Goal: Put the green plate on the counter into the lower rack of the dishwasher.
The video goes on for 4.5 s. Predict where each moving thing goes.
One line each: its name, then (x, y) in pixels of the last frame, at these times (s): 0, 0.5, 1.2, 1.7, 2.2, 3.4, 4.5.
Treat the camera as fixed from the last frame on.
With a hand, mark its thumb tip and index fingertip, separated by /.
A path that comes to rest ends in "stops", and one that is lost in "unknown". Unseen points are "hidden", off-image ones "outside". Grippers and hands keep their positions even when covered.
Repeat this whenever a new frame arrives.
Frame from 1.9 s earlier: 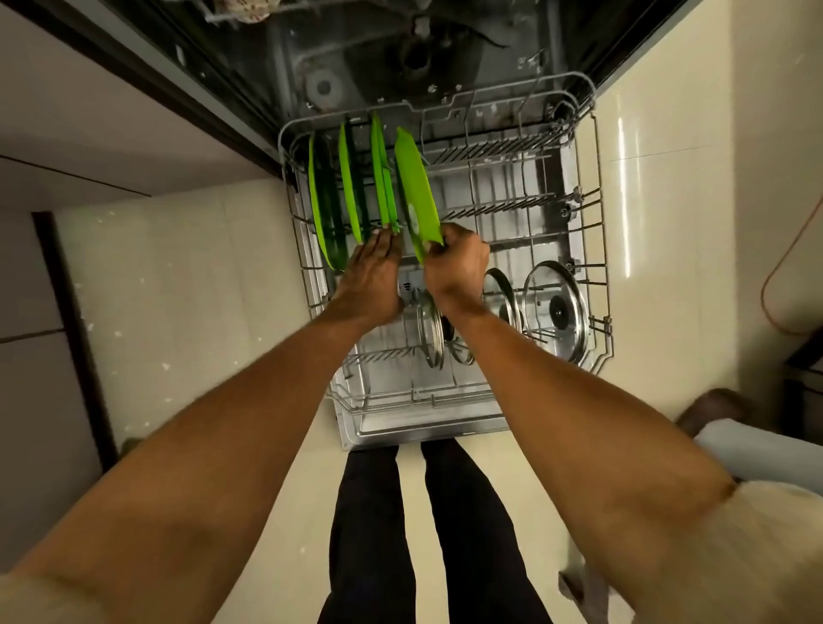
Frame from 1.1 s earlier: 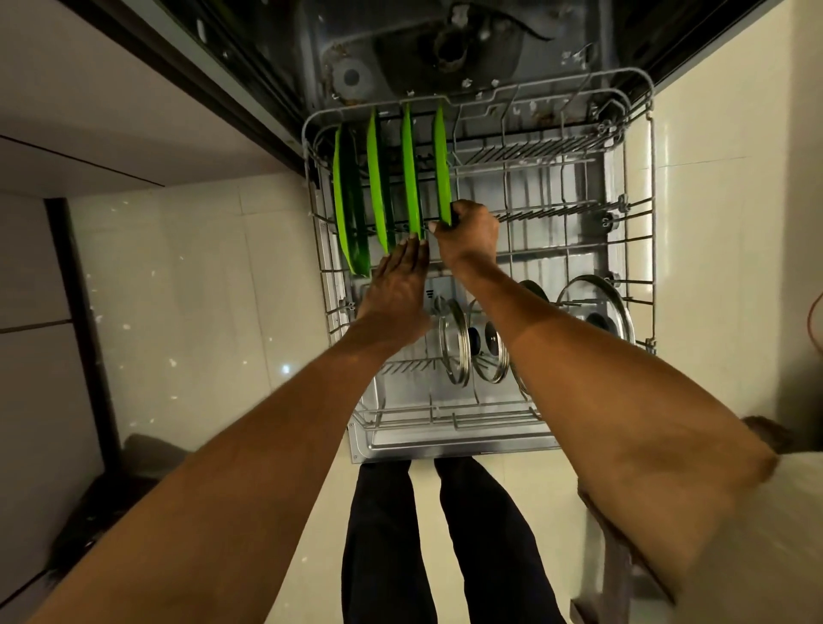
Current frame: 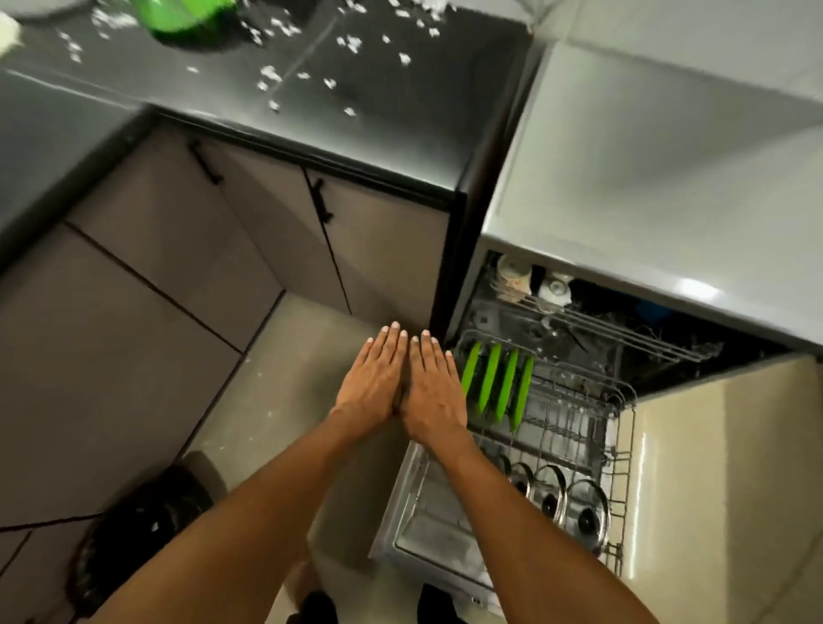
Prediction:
green plastic plate: (184, 10) (184, 10) (184, 10) (184, 10) (184, 10) outside (175, 201)
left hand: (403, 380)/(404, 328) (142, 294)/(110, 204) outside (62, 40)/outside (151, 24)/outside (94, 8)/(112, 10) (119, 215)/(143, 225)
right hand: (401, 378)/(419, 333) (160, 306)/(171, 237) (48, 107)/(46, 32) (117, 22)/outside (182, 29)/outside (156, 13)/(138, 5) (186, 257)/(176, 240)

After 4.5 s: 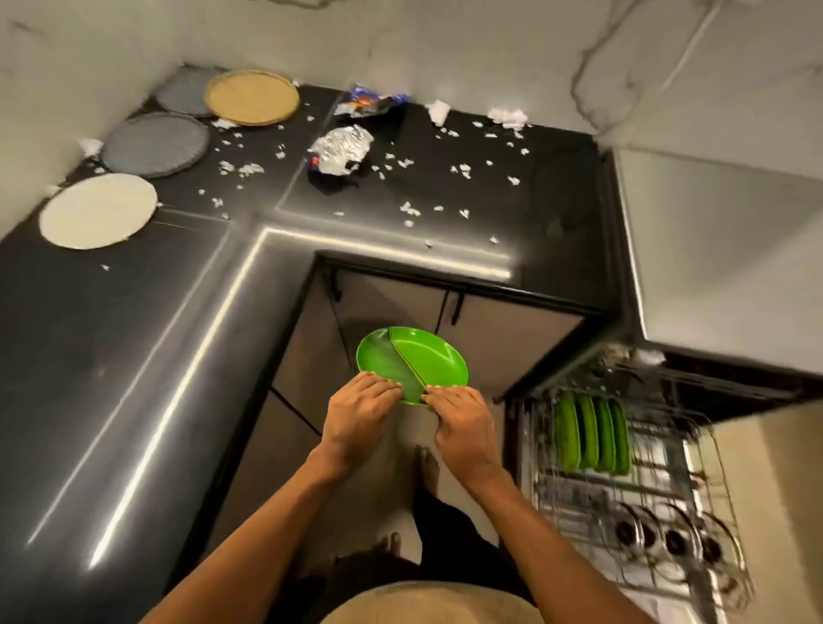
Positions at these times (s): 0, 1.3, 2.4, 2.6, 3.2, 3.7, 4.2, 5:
green plastic plate: (411, 363) outside (716, 475) (700, 464) (663, 441) (652, 434) (646, 437) (644, 445)
left hand: (390, 393)/(401, 395) outside (708, 503)/(710, 500) (697, 487)/(695, 480) (669, 463)/(663, 456) (650, 458)/(666, 460) (651, 469)/(635, 449) (679, 502)/(655, 463)
right hand: (441, 416)/(424, 400) outside (747, 491)/(729, 484) (722, 477)/(706, 455) (685, 451)/(665, 422) (670, 460)/(653, 425) (671, 475)/(659, 435) (690, 507)/(680, 461)

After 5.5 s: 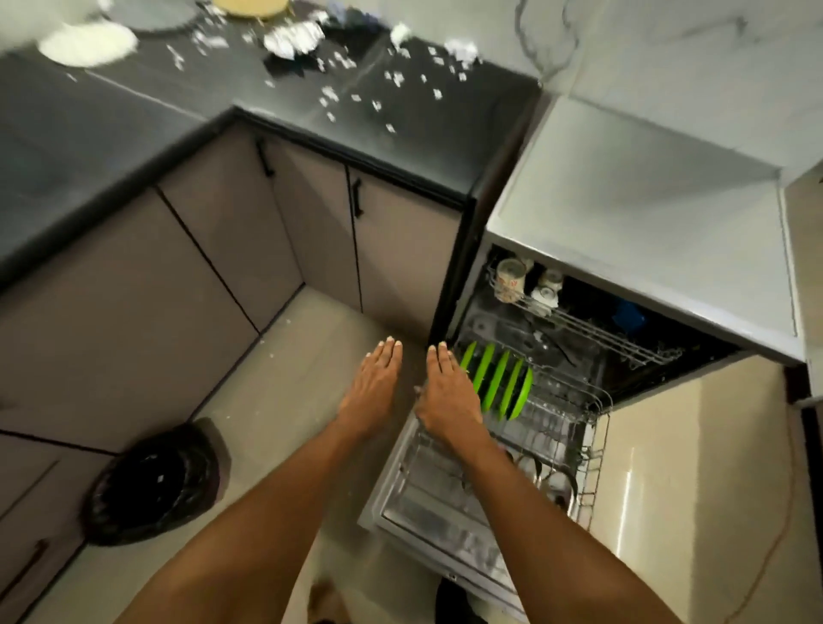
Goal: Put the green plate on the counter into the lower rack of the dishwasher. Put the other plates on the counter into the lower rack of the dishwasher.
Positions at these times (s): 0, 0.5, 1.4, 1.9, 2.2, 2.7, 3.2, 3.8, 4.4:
small white plate: (87, 42) (87, 42) (87, 42) (87, 42) (87, 42) (87, 42) (80, 36) outside outside
left hand: (386, 389)/(393, 337) (208, 270)/(202, 203) (105, 81)/(93, 21) (91, 55)/(72, 8) (90, 57)/(68, 18) (87, 67)/(73, 44) (71, 67)/(57, 42) (31, 4)/outside outside
right hand: (417, 383)/(437, 341) (245, 270)/(257, 213) (152, 71)/(151, 26) (139, 42)/(131, 5) (130, 43)/(116, 8) (120, 46)/(101, 26) (112, 57)/(97, 45) outside outside

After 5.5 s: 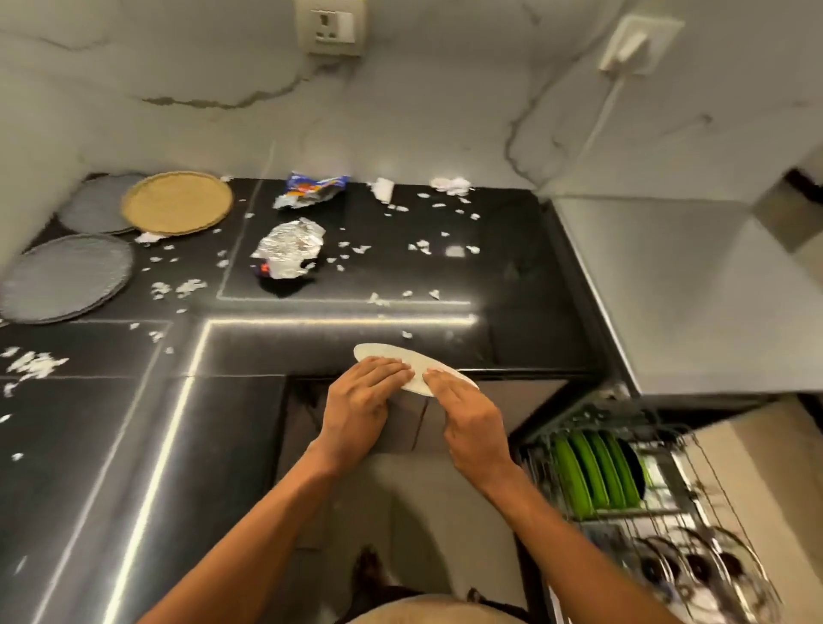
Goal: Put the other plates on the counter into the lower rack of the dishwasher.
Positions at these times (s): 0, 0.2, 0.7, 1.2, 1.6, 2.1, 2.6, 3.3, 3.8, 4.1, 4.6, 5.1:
small white plate: (415, 369) (511, 402) (739, 551) (815, 574) outside (786, 517) (753, 496) (721, 487) stops
left hand: (384, 381)/(408, 368) (494, 397)/(508, 398) (766, 556)/(771, 565) outside outside (800, 486)/(808, 497) (758, 469)/(769, 481) (712, 478)/(743, 463) (706, 481)/(738, 465) (695, 485)/(726, 468) (708, 504)/(743, 483) (720, 519)/(755, 480)
right hand: (450, 402)/(431, 378) (539, 443)/(529, 411) outside/(788, 586) outside outside outside (799, 538)/(787, 517) (757, 518)/(747, 501) (760, 509)/(750, 507) (749, 523)/(752, 509) (743, 527)/(764, 509) (745, 521)/(774, 499)

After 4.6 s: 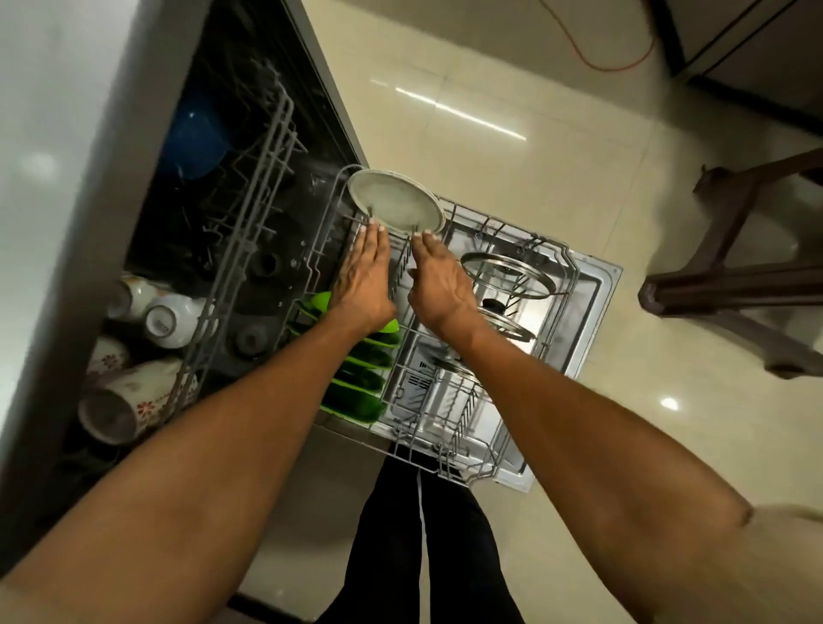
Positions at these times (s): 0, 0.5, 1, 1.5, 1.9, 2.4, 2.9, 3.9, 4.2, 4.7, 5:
left hand: (383, 303)/(376, 224) (365, 411)/(324, 318) outside unknown
right hand: (425, 282)/(419, 224) (372, 403)/(361, 324) outside unknown

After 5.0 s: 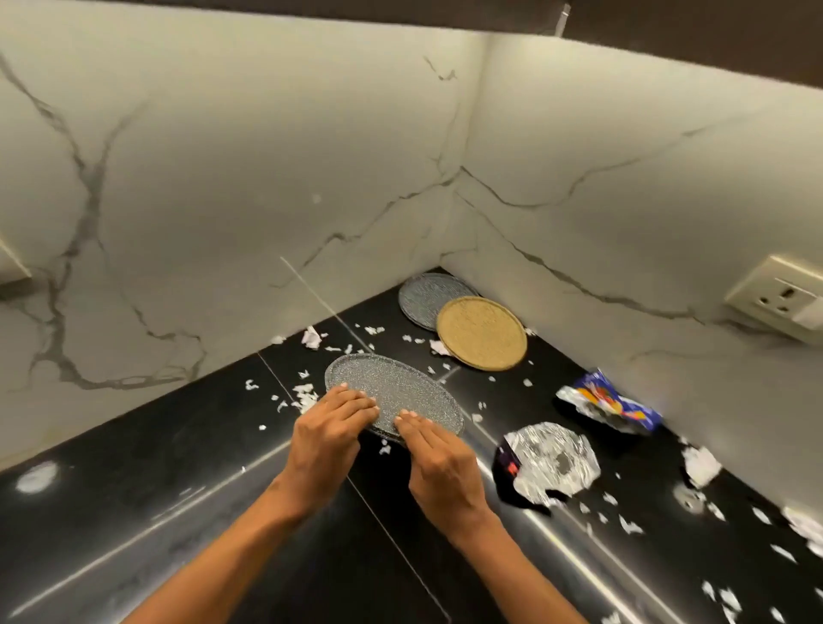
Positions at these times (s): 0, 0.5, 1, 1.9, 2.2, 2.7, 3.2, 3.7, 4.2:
grey speckled plate: (393, 398) (559, 602) outside hidden hidden hidden hidden outside outside
left hand: (356, 420)/(375, 410) outside outside unknown
right hand: (416, 443)/(396, 420) outside outside unknown

